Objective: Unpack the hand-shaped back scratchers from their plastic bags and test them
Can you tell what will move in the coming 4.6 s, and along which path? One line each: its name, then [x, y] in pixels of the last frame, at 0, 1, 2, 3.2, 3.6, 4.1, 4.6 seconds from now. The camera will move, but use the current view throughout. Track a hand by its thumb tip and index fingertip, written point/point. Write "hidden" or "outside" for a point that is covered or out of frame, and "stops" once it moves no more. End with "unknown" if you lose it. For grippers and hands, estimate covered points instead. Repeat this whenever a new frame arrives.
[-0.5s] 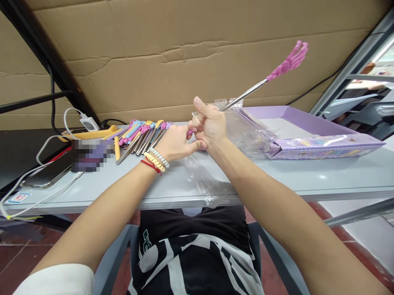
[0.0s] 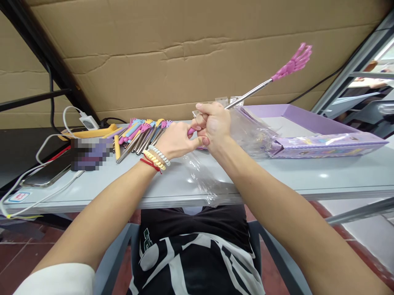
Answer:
pink hand-shaped telescopic back scratcher: [254, 90] [253, 71] [259, 89] [263, 78] [269, 86] [261, 78] [262, 72]
left hand: [211, 139]/[187, 139] [212, 146]/[189, 133] [210, 139]/[183, 137] [204, 121]/[182, 140] [206, 123]/[184, 138] [201, 125]/[183, 138] [207, 144]/[196, 136]
right hand: [197, 104]/[218, 114] [191, 99]/[210, 114] [201, 102]/[221, 114] [225, 73]/[232, 108] [232, 80]/[237, 104] [216, 84]/[222, 108] [189, 102]/[213, 115]

